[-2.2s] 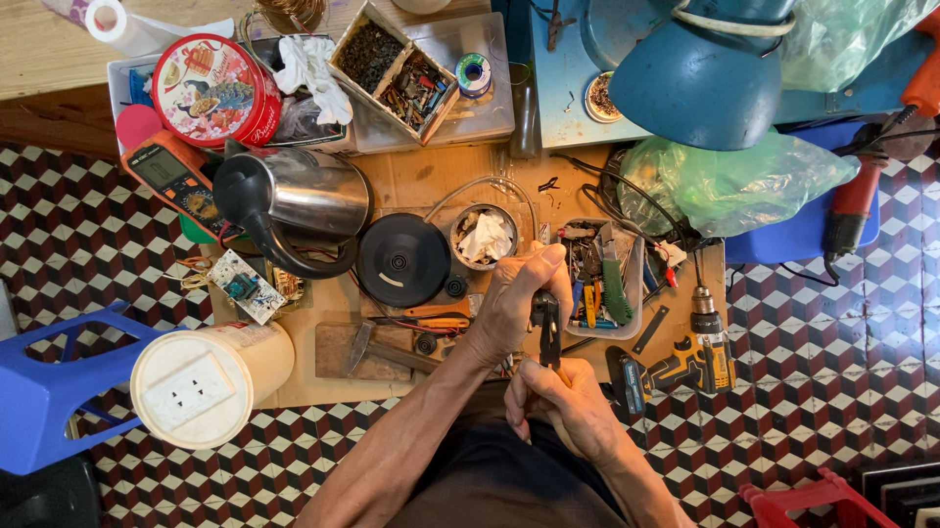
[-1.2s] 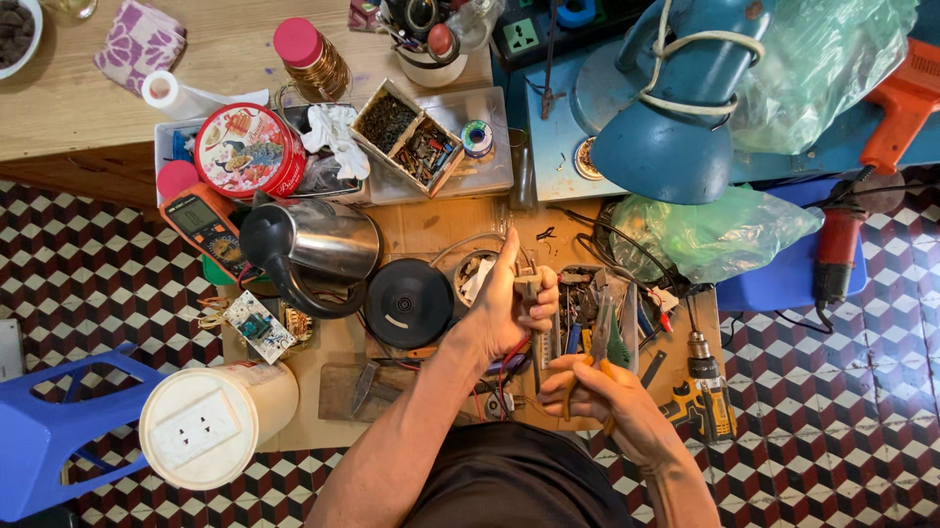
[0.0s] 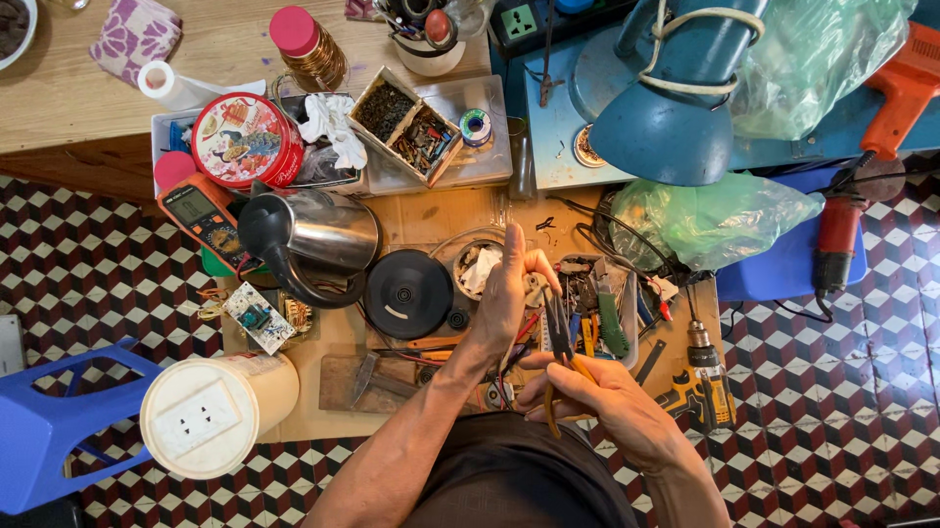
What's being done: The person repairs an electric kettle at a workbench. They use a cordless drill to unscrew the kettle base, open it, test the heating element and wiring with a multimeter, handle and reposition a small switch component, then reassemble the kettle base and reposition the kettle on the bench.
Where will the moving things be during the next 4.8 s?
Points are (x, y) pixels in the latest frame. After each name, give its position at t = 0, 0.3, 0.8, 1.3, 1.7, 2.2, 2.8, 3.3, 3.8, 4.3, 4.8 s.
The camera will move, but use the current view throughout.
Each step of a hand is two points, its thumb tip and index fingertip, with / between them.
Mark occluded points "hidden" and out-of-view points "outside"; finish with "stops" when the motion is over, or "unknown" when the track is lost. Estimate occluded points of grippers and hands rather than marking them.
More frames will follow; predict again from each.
pliers with yellow-orange handles: (562, 356) (575, 355) (587, 370) (580, 372) (579, 363) (553, 381) (565, 385) (562, 386) stops
beige power plug with cord: (533, 287) (546, 299) (569, 313) (566, 312) (566, 309) (541, 326) (561, 330) (558, 331) stops
left hand: (505, 233)/(549, 296) (521, 254)/(568, 304) (571, 270)/(600, 300) (550, 259)/(584, 294) (560, 259)/(590, 290) (554, 277)/(564, 310) (568, 292)/(573, 323) (566, 292)/(568, 323) stops
right hand: (557, 361)/(526, 367) (567, 362)/(547, 386) (575, 383)/(561, 404) (575, 381)/(545, 383) (568, 373)/(554, 400) (536, 390)/(539, 406) (547, 393)/(545, 424) (544, 395)/(542, 427) (541, 397)/(542, 432) stops

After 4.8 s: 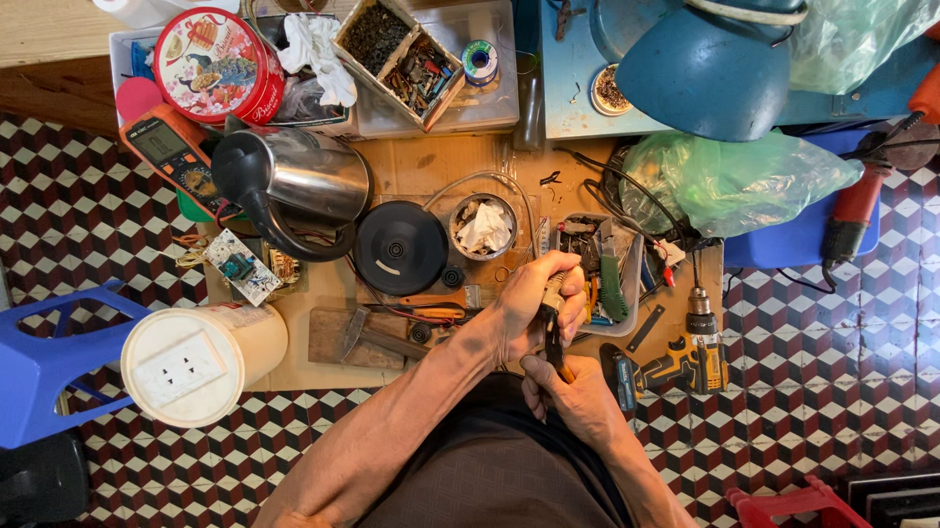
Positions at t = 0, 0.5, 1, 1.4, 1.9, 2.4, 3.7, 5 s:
pliers with yellow-orange handles: (554, 349) (554, 346) (590, 333) (592, 289) hidden hidden hidden hidden
beige power plug with cord: (554, 295) (553, 292) (577, 266) (569, 251) (555, 233) (560, 236) outside outside
left hand: (573, 253)/(563, 288) (569, 252)/(563, 287) (566, 210)/(593, 253) (529, 199)/(577, 221) (495, 199)/(548, 186) (537, 243)/(523, 194) outside outside
right hand: (531, 358)/(534, 395) (529, 355)/(532, 391) (573, 352)/(567, 367) (596, 287)/(602, 272) (589, 248)/(578, 232) (601, 228)/(583, 221) (578, 286)/(584, 272) (581, 278)/(585, 266)

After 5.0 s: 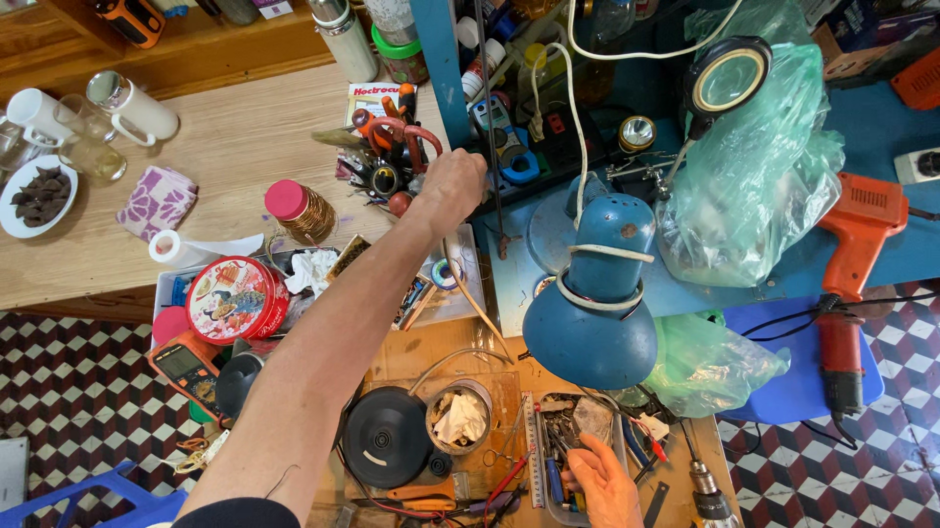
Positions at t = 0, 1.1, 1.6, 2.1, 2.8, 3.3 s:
steel electric kettle with black lid and handle: (250, 383) (250, 383) (291, 370) (366, 427) (377, 400) (381, 390)
left hand: (477, 182)/(474, 181) (222, 419)/(228, 419) (353, 409)/(343, 391) (434, 493)/(409, 468) (454, 449)/(427, 429) (441, 519)/(407, 489)
right hand: (578, 451)/(584, 435) (548, 462)/(554, 444) (537, 526)/(547, 498) (507, 524)/(522, 493) (413, 441)/(436, 409) (418, 432)/(436, 408)

